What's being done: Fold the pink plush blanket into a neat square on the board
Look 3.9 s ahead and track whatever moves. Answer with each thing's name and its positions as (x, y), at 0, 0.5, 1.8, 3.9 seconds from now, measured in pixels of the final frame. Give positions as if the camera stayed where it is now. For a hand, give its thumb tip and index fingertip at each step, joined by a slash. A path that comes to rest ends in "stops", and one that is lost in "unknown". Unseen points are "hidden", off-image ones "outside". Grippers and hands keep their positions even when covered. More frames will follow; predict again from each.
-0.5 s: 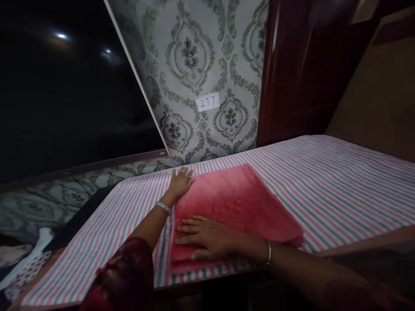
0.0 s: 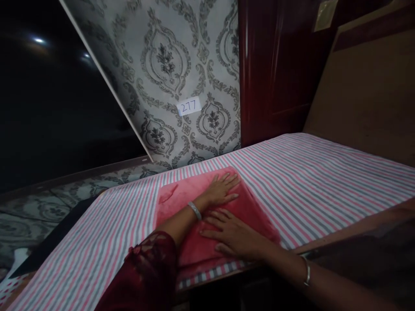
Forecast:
left hand: (239, 195)/(242, 178) (236, 172)/(233, 168) (188, 241)/(190, 221) (171, 194)/(170, 193)
right hand: (214, 251)/(200, 233) (214, 249)/(200, 232) (259, 227)/(247, 204) unknown

